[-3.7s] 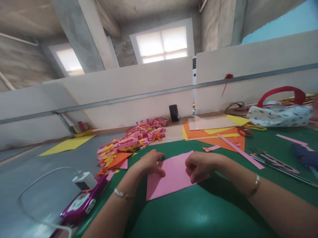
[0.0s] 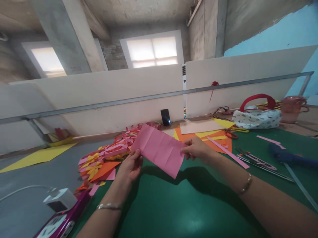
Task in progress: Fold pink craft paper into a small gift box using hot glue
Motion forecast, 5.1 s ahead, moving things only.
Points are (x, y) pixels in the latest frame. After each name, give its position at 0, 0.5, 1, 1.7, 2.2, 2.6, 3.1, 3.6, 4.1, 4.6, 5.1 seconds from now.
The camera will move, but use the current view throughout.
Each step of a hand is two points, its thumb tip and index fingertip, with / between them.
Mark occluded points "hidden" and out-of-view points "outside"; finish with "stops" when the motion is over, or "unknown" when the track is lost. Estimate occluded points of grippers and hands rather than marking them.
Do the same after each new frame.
pink craft paper sheet: (159, 150) (173, 169) (175, 168) (169, 164) (168, 162) (167, 162) (165, 165) (166, 165) (166, 165) (168, 165) (170, 164)
left hand: (141, 152)/(137, 151) (165, 167)/(165, 163) (167, 179)/(173, 179) (169, 183)/(165, 178) (167, 174)/(169, 177) (167, 175)/(165, 178) (160, 177)/(153, 181) (160, 176)/(151, 179) (160, 177)/(148, 178) (160, 177)/(160, 174) (177, 173)/(166, 174)
right hand: (183, 153)/(184, 154) (192, 160)/(192, 159) (186, 181)/(188, 176) (181, 177)/(182, 181) (179, 171)/(179, 174) (176, 170)/(177, 174) (176, 172)/(182, 171) (177, 172)/(182, 172) (188, 170)/(190, 169) (196, 169)/(194, 169) (193, 168)/(192, 169)

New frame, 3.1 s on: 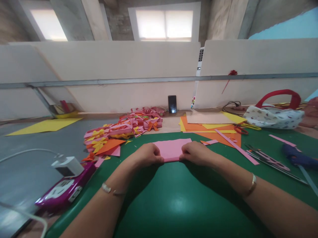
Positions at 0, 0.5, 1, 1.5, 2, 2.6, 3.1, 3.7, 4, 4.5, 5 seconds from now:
left hand: (164, 160)/(157, 162) (164, 159)/(154, 161) (164, 160)/(152, 159) (164, 160)/(164, 157) (181, 158)/(169, 158) (175, 158)/(162, 158) (148, 159)/(137, 165) (166, 157)/(165, 158) (159, 162)/(167, 164) (163, 164)/(161, 158) (173, 174)/(176, 173)
right hand: (180, 157)/(185, 158) (181, 158)/(185, 158) (192, 158)/(195, 157) (201, 158)/(198, 157) (198, 157)/(197, 158) (191, 161)/(193, 156) (190, 161)/(193, 156) (190, 158)/(188, 157) (193, 172)/(189, 171) (193, 168)/(194, 168) (198, 173)/(197, 174)

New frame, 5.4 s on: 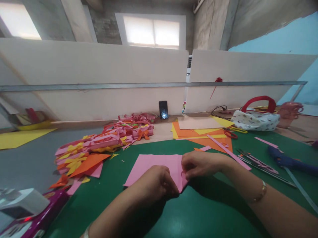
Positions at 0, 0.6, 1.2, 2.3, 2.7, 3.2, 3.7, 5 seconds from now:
pink craft paper sheet: (158, 163) (157, 165) (158, 164) (160, 167) (159, 166) (159, 168) (163, 168) (167, 214)
left hand: (176, 194)/(178, 198) (179, 197)/(169, 193) (172, 196)/(179, 192) (175, 203)/(185, 202) (172, 208)/(185, 195) (177, 219)/(183, 199) (178, 209)/(174, 217) (165, 175)/(167, 178)
right hand: (188, 180)/(189, 178) (186, 176)/(188, 177) (185, 177)/(185, 177) (188, 176)/(189, 172) (188, 179)/(188, 176) (187, 187)/(189, 176) (193, 179)/(194, 173) (180, 174)/(172, 178)

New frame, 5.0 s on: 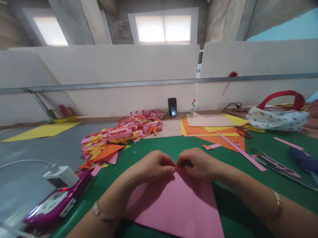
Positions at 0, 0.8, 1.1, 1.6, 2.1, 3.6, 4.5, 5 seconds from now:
pink craft paper sheet: (174, 202) (175, 194) (175, 194) (176, 197) (170, 197) (173, 199) stops
left hand: (173, 167)/(174, 170) (178, 162)/(174, 168) (176, 163)/(170, 164) (178, 161)/(175, 165) (175, 165)/(179, 165) (174, 162)/(174, 167) (179, 163)/(177, 168) (179, 164)/(178, 169)
right hand: (187, 167)/(179, 170) (184, 158)/(181, 155) (181, 156)/(177, 155) (181, 159)/(175, 158) (181, 168)/(176, 167) (180, 164)/(185, 167) (180, 168)/(185, 168) (181, 162)/(185, 169)

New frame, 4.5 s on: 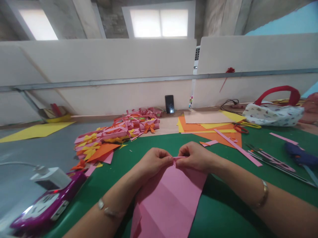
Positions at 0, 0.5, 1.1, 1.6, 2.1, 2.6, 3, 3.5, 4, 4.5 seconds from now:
pink craft paper sheet: (169, 198) (167, 199) (168, 197) (167, 198) (166, 199) (161, 186) (167, 193) (169, 197) (167, 199) (166, 198)
left hand: (175, 161)/(173, 166) (175, 162)/(175, 167) (174, 156)/(168, 165) (175, 162)/(173, 163) (173, 164)/(172, 165) (165, 149)/(161, 153) (170, 157)/(170, 160) (173, 160)/(174, 165) (176, 163)/(176, 168) (175, 161)/(174, 170)
right hand: (177, 166)/(182, 166) (177, 160)/(181, 167) (182, 161)/(179, 166) (180, 163)/(181, 169) (180, 168)/(181, 172) (184, 157)/(176, 153) (178, 151)/(184, 160) (180, 160)/(184, 166) (176, 165)/(179, 169) (178, 162)/(184, 169)

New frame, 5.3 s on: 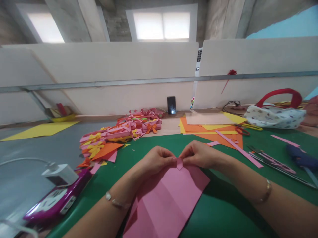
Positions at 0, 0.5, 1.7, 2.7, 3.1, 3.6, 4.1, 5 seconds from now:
pink craft paper sheet: (167, 197) (167, 170) (170, 161) (175, 157) (180, 180) (179, 183) (179, 188) (179, 192)
left hand: (180, 163)/(180, 168) (162, 139)/(161, 145) (175, 151)/(176, 147) (138, 130)/(138, 131) (150, 162)/(156, 144) (157, 155)/(157, 158) (167, 160)/(167, 164) (160, 166)/(172, 161)
right hand: (183, 165)/(180, 168) (183, 142)/(182, 149) (176, 148)/(176, 151) (199, 145)/(190, 139) (197, 155)/(189, 148) (184, 153)/(180, 139) (183, 155)/(180, 156) (190, 161)/(182, 161)

